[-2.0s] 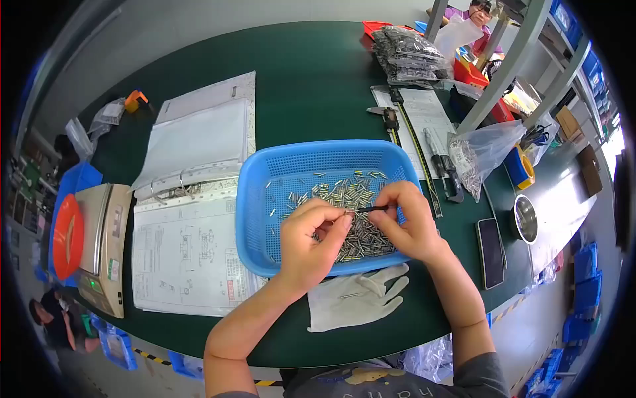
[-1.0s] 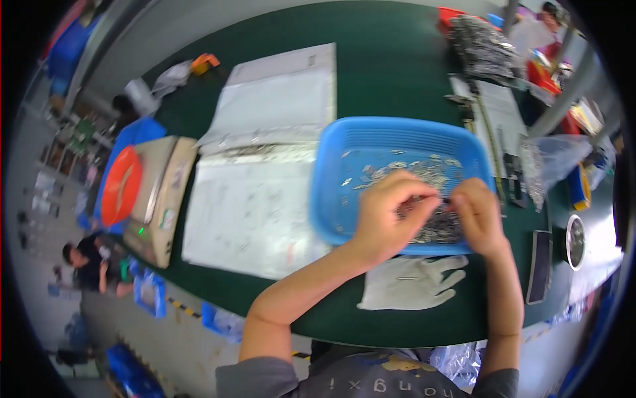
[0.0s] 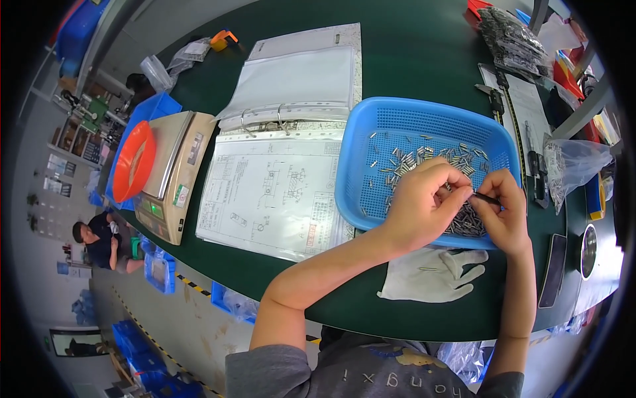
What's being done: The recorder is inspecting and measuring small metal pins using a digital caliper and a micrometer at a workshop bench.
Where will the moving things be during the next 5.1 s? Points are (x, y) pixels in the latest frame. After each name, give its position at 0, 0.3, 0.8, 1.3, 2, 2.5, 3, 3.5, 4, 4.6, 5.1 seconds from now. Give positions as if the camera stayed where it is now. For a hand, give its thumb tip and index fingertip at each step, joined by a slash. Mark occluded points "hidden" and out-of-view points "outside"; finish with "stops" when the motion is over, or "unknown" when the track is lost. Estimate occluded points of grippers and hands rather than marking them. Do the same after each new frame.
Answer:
black-handled pin gauge: (487, 199) (485, 196) (473, 190) (486, 191) (468, 194) (472, 197) (487, 196) (480, 193) (476, 194) (481, 196) (471, 194)
handful of small metal pins: (467, 191) (465, 189) (461, 183) (463, 182) (450, 187) (463, 193) (463, 188) (457, 185) (457, 191) (456, 186) (443, 187)
left hand: (466, 192)/(464, 187) (464, 189)/(461, 187) (460, 183)/(455, 184) (460, 183)/(456, 181) (447, 192)/(447, 186) (459, 197)/(458, 193) (461, 192)/(457, 193) (456, 192)/(454, 189) (455, 198)/(454, 192) (455, 192)/(451, 189) (438, 191)/(436, 190)
right hand: (477, 200)/(484, 192) (473, 197)/(481, 190) (474, 190)/(479, 183) (472, 195)/(479, 188) (467, 199)/(478, 198) (472, 201)/(480, 197) (481, 197)/(486, 194) (470, 198)/(482, 191) (469, 200)/(478, 196) (471, 196)/(480, 190) (459, 198)/(473, 185)

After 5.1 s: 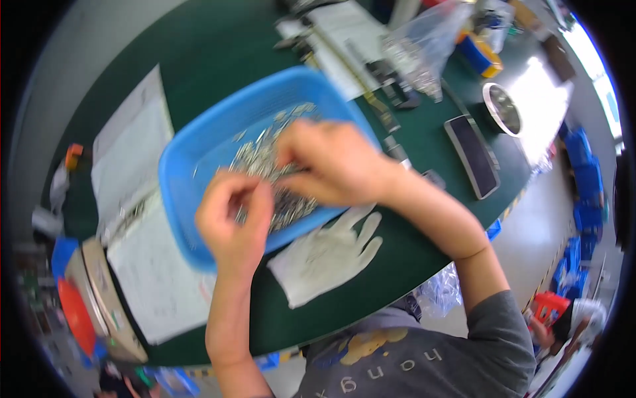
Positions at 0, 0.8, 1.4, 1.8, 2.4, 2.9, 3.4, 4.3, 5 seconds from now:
black-handled pin gauge: (290, 171) hidden hidden (287, 153) (319, 227) stops
digital micrometer: (415, 169) (415, 169) (415, 169) (415, 169) (415, 169) (415, 181) (423, 186) (355, 233) (359, 237)
handful of small metal pins: (264, 182) (255, 185) (251, 193) hidden hidden hidden hidden hidden hidden
left hand: (263, 189)/(258, 190) (254, 189)/(250, 193) (250, 195)/(248, 199) (240, 159)/(233, 163) (304, 255)/(304, 251) (310, 254)/(308, 256) (320, 257)/(321, 250) (315, 287)/(310, 278) (304, 280)/(304, 270)
right hand: (285, 181)/(289, 158) (275, 190)/(277, 169) (273, 195)/(273, 174) (280, 165)/(278, 137) (402, 208)/(397, 196) (431, 193)/(434, 172) (421, 191)/(443, 183) (370, 177)/(330, 239) (389, 173)/(333, 247)

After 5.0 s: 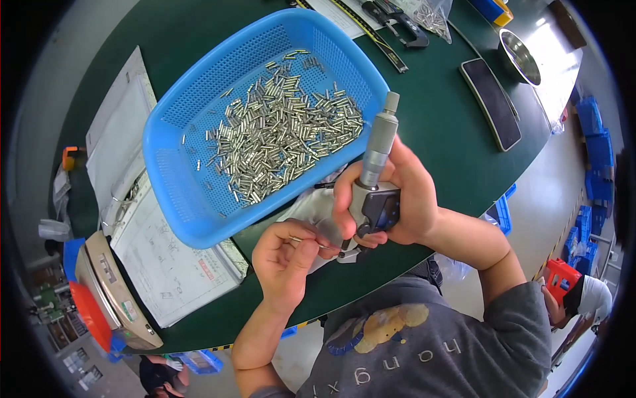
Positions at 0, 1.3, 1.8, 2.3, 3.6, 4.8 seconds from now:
digital micrometer: (372, 193) (386, 182) (389, 180) (397, 179) (390, 182) (418, 169)
thin steel gauge pin: (304, 242) (330, 248) (317, 249) stops
left hand: (311, 247)/(311, 234) (320, 248)/(313, 239) (321, 251)/(314, 242) (321, 255)/(314, 244) (318, 256)/(316, 246) (313, 255)/(309, 245)
right hand: (403, 118)/(342, 206) (414, 125)/(337, 195) (391, 125)/(322, 198) (396, 125)/(319, 200) (388, 126)/(316, 200) (389, 130)/(318, 198)

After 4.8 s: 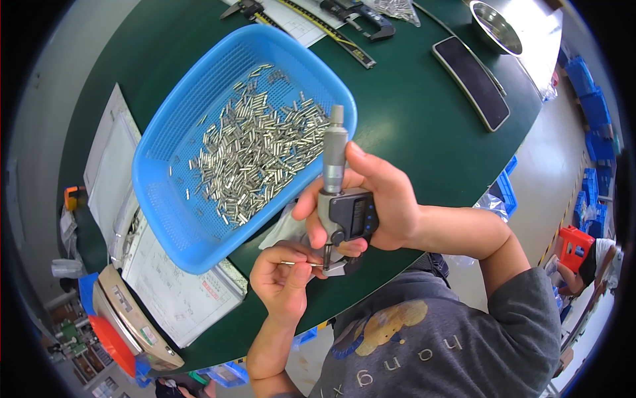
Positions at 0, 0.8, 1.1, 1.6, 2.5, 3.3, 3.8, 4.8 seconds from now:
thin steel gauge pin: (302, 264) (293, 256) (294, 256) (292, 263) (310, 270) (297, 268) (299, 265) (306, 249)
left hand: (302, 268)/(299, 258) (291, 263)/(284, 244) (292, 261)/(290, 250) (275, 266)/(285, 255) (312, 267)/(315, 259) (313, 276)/(302, 260) (316, 271)/(307, 261) (324, 256)/(319, 248)
right hand: (356, 134)/(297, 214) (358, 145)/(295, 213) (359, 138)/(301, 214) (353, 138)/(308, 222) (348, 139)/(304, 222) (348, 142)/(299, 224) (343, 143)/(300, 219) (361, 144)/(316, 207)

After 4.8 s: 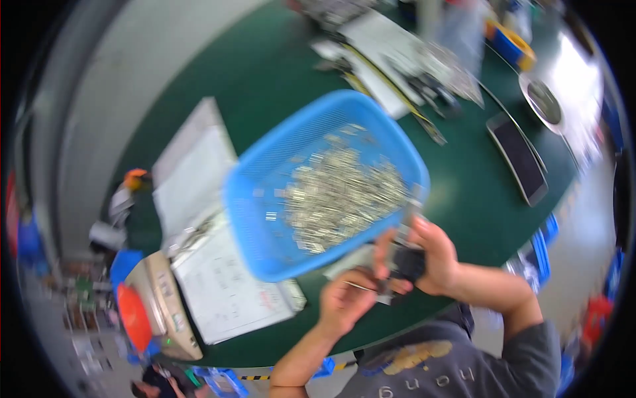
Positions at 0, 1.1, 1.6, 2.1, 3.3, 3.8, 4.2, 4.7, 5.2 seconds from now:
digital micrometer: (405, 253) (409, 255) (413, 267) (402, 249) (448, 252) (449, 212) (447, 208) (453, 202) (453, 206)
thin steel gauge pin: (362, 287) (371, 277) (378, 281) (358, 284) (378, 292) hidden hidden hidden hidden
left hand: (374, 295)/(372, 288) (390, 279)/(388, 272) (396, 286)/(394, 278) (367, 294)/(369, 286) (388, 288)/(391, 282) (395, 288)/(390, 286) (395, 285)/(392, 284) (383, 284)/(382, 279) (369, 277)/(369, 264)
right hand: (422, 213)/(380, 254) (433, 208)/(408, 232) (442, 233)/(412, 241) (407, 280)/(379, 254) (472, 230)/(455, 203) (461, 196)/(455, 180) (460, 190)/(446, 177) (473, 197)/(448, 186) (470, 132)/(460, 121)

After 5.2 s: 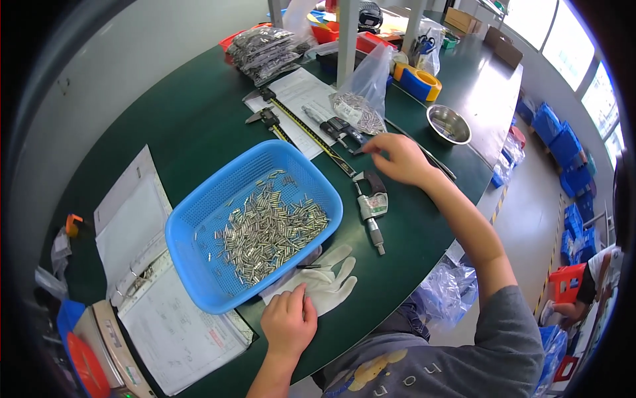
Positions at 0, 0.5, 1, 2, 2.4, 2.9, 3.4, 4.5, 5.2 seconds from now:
short digital caliper: (273, 123) (273, 125) (295, 85) (276, 203) (261, 222) (278, 224) (276, 232) (281, 211) (279, 217)
left hand: (307, 300)/(304, 287) (313, 293)/(302, 280) (283, 284)/(279, 282) (243, 235)/(244, 230) (233, 244)/(238, 234) (238, 242)/(240, 233) (264, 246)/(259, 231) (258, 251)/(250, 245) (260, 252)/(261, 245)
right hand: (378, 159)/(368, 152) (286, 142)/(292, 139) (301, 98)/(306, 93) (305, 213)/(304, 184) (297, 227)/(295, 201) (307, 233)/(305, 206) (303, 244)/(301, 218) (315, 221)/(303, 199) (308, 223)/(309, 203)

